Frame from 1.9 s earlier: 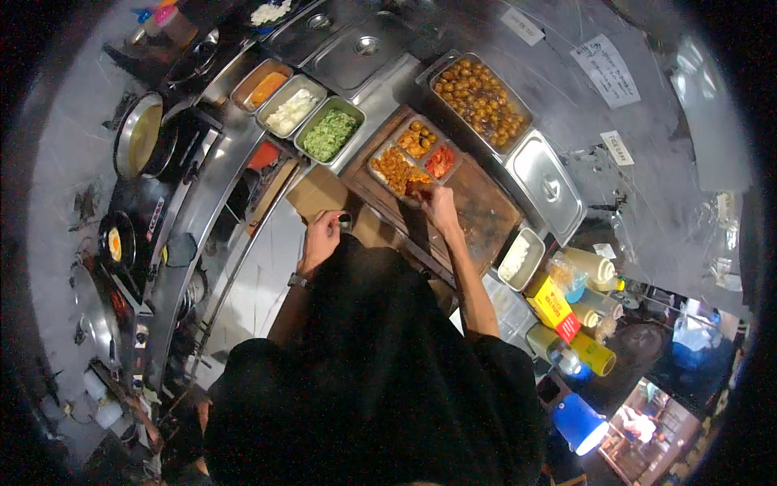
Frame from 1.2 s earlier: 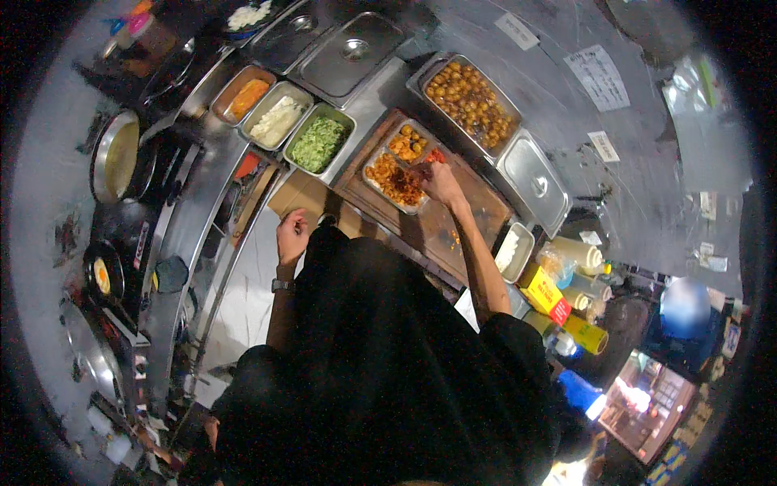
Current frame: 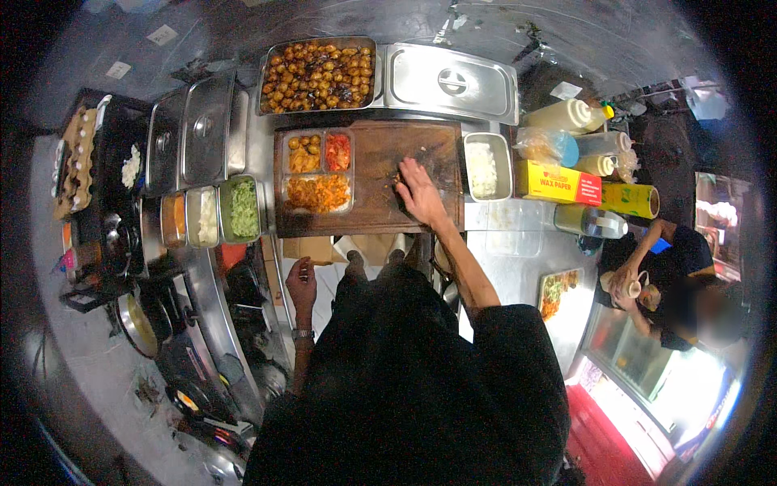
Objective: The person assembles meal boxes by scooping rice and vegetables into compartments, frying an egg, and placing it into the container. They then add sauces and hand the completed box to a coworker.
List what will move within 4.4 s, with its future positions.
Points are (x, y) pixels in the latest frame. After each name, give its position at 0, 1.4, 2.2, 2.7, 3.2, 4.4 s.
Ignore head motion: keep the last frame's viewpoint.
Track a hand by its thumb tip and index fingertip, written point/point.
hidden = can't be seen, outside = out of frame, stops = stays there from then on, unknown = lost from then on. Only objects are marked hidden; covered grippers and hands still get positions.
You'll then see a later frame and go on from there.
small black frying pan: (191, 399) (191, 399) (191, 399) (191, 399) (189, 395) (224, 332)
fried egg: (187, 400) (187, 400) (187, 400) (187, 400) (187, 398) (221, 330)
dark gray and yellow cloth: (233, 369) (233, 369) (249, 393) (232, 413) (228, 398) hidden
left hand: (310, 265)/(307, 257) (273, 334)/(271, 333) (256, 409)/(246, 402) (227, 429)/(225, 422) (218, 402)/(219, 398) (265, 330)/(277, 323)
right hand: (395, 186)/(398, 165) (354, 176)/(347, 176) (344, 186)/(336, 164) (343, 182)/(339, 165) (362, 174)/(355, 160) (424, 205)/(449, 189)

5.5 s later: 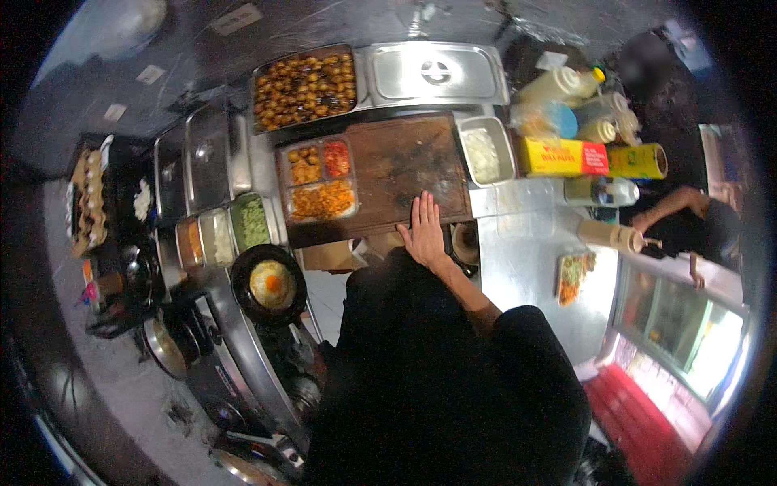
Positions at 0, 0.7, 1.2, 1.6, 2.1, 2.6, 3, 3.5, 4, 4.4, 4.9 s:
small black frying pan: (268, 284) (261, 295) (249, 295) (243, 288) (221, 303) (214, 327) (239, 314) (259, 293) (258, 320) (322, 402) (473, 449)
fried egg: (271, 284) (264, 295) (252, 295) (247, 288) (224, 304) (215, 327) (238, 314) (258, 295) (256, 320) (323, 404) (474, 449)
dark gray and yellow cloth: hidden (337, 352) (336, 344) (328, 340) (322, 337) hidden hidden hidden hidden hidden hidden
left hand: (317, 339)/(320, 337) (334, 342)/(333, 342) (320, 337)/(331, 331) (310, 336)/(324, 331) (307, 335)/(322, 334) (314, 342)/(324, 341) (331, 345)/(341, 337) (342, 329)/(355, 323) (354, 346)/(363, 340) (416, 383)/(429, 371) (515, 389)/(508, 377)
right hand: (400, 223)/(417, 195) (407, 212)/(396, 205) (365, 201)/(358, 196) (396, 210)/(374, 193) (395, 194)/(382, 187) (183, 249)/(180, 240) (152, 243)/(154, 235) (145, 245)/(145, 239) (175, 239)/(174, 231) (251, 279)/(247, 279) (376, 408)/(374, 404)

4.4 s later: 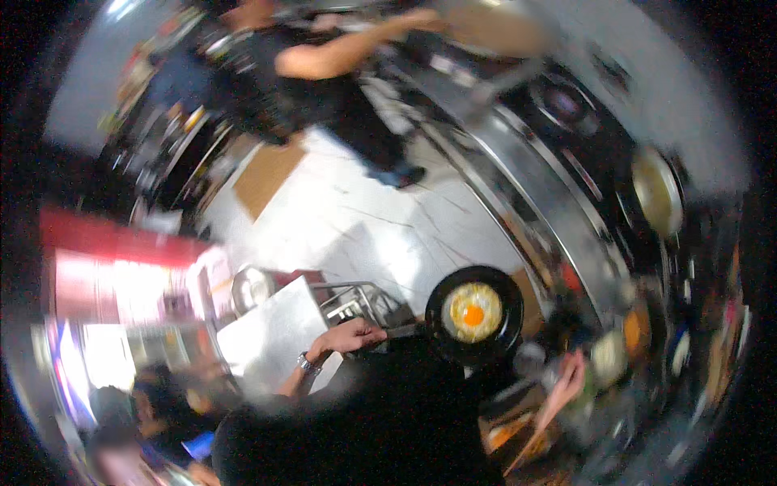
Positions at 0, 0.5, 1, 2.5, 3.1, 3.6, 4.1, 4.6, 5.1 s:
small black frying pan: (475, 316) (296, 267) (223, 228) (155, 199) (152, 200) (153, 204) (161, 217) (182, 226) (205, 237)
fried egg: (472, 312) (296, 268) (223, 229) (156, 199) (153, 200) (153, 204) (162, 217) (183, 225) (207, 236)
dark gray and yellow cloth: hidden hidden hidden hidden (158, 183) (166, 183) (176, 179) (191, 176) (196, 191)
long metal spatula: hidden hidden hidden (145, 140) (131, 141) (139, 158) (144, 214) (166, 235) (191, 247)
left hand: (380, 335)/(373, 340) (279, 340)/(293, 343) (235, 265)/(245, 265) (157, 191)/(163, 189) (155, 191)/(158, 186) (162, 189)/(168, 186) (172, 187)/(179, 179) (190, 184)/(194, 180) (200, 196)/(202, 194)
right hand: (572, 360)/(577, 350) (400, 227)/(404, 224) (294, 182)/(302, 178) (148, 141)/(150, 134) (133, 140)/(132, 141) (129, 155)/(133, 156) (140, 210)/(139, 211) (158, 239)/(160, 242) (183, 252)/(184, 255)

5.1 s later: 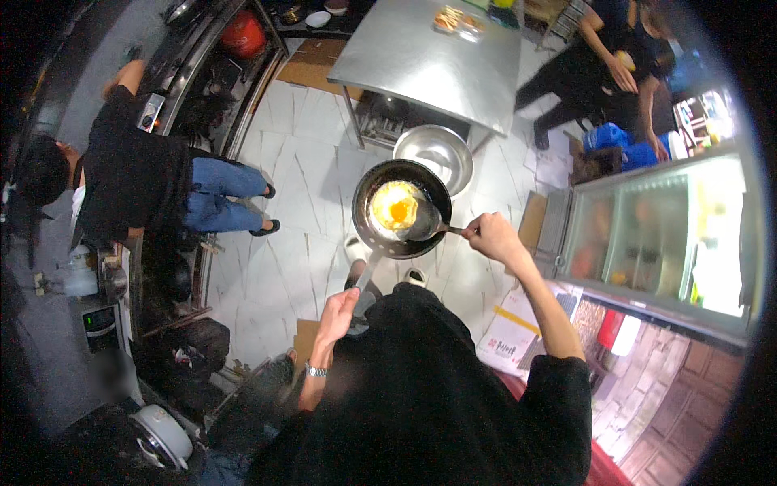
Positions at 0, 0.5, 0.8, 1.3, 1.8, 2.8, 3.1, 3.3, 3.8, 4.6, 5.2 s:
small black frying pan: (402, 209) (328, 88) (312, 49) (316, 5) outside outside outside outside (204, 10) (157, 62) (158, 60)
fried egg: (396, 207) (315, 78) (303, 39) outside outside outside outside outside (203, 5) (155, 58) (156, 56)
dark gray and yellow cloth: (359, 315) (312, 184) (307, 125) (286, 61) hidden hidden (286, 1) (273, 4) (231, 23) (187, 62) (237, 33)
long metal spatula: (442, 226) (356, 110) (336, 66) (327, 7) outside outside outside outside outside outside outside
left hand: (355, 288)/(358, 300) (305, 161)/(310, 177) (297, 109)/(303, 125) (287, 46)/(287, 58) (289, 4)/(287, 15) outside outside/(285, 3) (266, 1)/(272, 8) (217, 25)/(226, 26) (175, 63)/(181, 63) (227, 33)/(235, 32)
right hand: (466, 233)/(471, 236) (373, 116)/(381, 124) (346, 70)/(351, 78) (336, 10)/(340, 16) outside outside outside outside outside outside outside

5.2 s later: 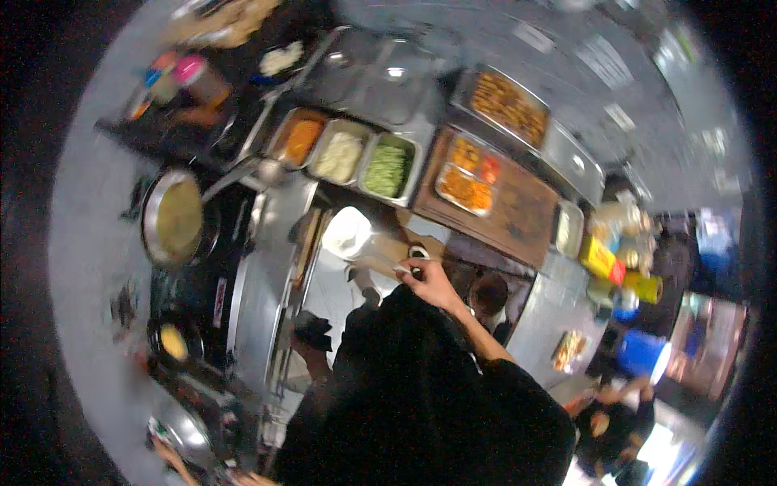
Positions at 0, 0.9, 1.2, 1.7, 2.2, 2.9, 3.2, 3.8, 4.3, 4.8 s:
dark gray and yellow cloth: (313, 330) (383, 274) (372, 300) (406, 276) (442, 250) (537, 251) (536, 266) (528, 253) (502, 233) (487, 229)
long metal spatula: (370, 252) (306, 133) (246, 146) (222, 147) hidden hidden hidden hidden hidden hidden
left hand: (291, 322)/(302, 315) (375, 282)/(372, 274) (354, 302)/(360, 295) (329, 269)/(340, 266) (437, 246)/(443, 253) (529, 265)/(533, 246) (524, 263)/(529, 253) (514, 268)/(519, 258) (470, 251)/(462, 250) (455, 250)/(443, 250)
right hand: (402, 273)/(402, 267) (319, 151)/(311, 150) (247, 143)/(246, 151) (243, 151)/(245, 152) (463, 253)/(469, 242) (550, 261)/(545, 251) (554, 280)/(557, 275) (529, 252)/(537, 249) (491, 227)/(525, 212) (487, 224)/(504, 202)

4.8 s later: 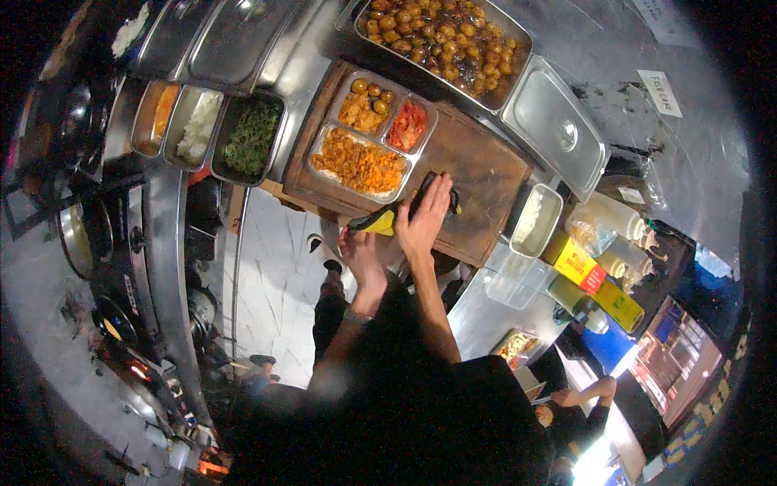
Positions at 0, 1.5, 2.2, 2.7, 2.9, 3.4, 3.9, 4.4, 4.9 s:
dark gray and yellow cloth: (407, 211) (448, 128) (363, 360) (353, 427) (362, 436) (372, 467) (350, 483) (362, 484) (386, 463)
left hand: (363, 232)/(350, 228) (434, 146)/(459, 124) (364, 359)/(365, 361) (355, 428)/(355, 427) (365, 437)/(363, 435) (377, 464)/(372, 463) (352, 478)/(346, 478) (368, 475)/(360, 474) (391, 469)/(388, 465)
right hand: (408, 202)/(439, 175) (429, 300)/(420, 280) (360, 366)/(365, 360) (352, 430)/(351, 428) (360, 437)/(362, 438) (371, 472)/(372, 473) (351, 484)/(352, 485) outside (387, 462)/(393, 459)

